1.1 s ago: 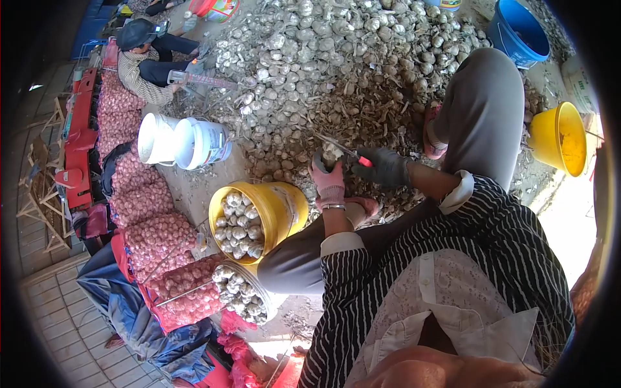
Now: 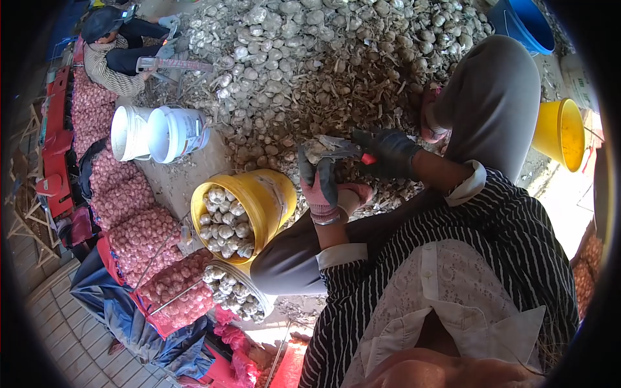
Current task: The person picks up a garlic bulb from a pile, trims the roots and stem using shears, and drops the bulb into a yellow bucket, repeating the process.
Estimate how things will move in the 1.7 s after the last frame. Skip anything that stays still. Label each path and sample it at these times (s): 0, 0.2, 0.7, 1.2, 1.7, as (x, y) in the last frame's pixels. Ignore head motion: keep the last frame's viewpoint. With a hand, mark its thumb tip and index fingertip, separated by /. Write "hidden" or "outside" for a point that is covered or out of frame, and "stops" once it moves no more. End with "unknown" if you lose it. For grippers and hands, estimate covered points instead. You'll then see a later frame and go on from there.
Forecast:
red-handled shears: (352, 152) (361, 151) (379, 136) (380, 124) (382, 113)
garlic bulb: (316, 150) (330, 149) (256, 200) hidden hidden
left hand: (324, 163)/(309, 145) (333, 163)/(317, 146) (259, 218)/(255, 181) (334, 97)/(323, 89) (343, 84)/(329, 69)
right hand: (368, 167)/(365, 142) (376, 165)/(373, 148) (365, 143)/(370, 151) (366, 123)/(364, 137) (364, 112)/(362, 117)

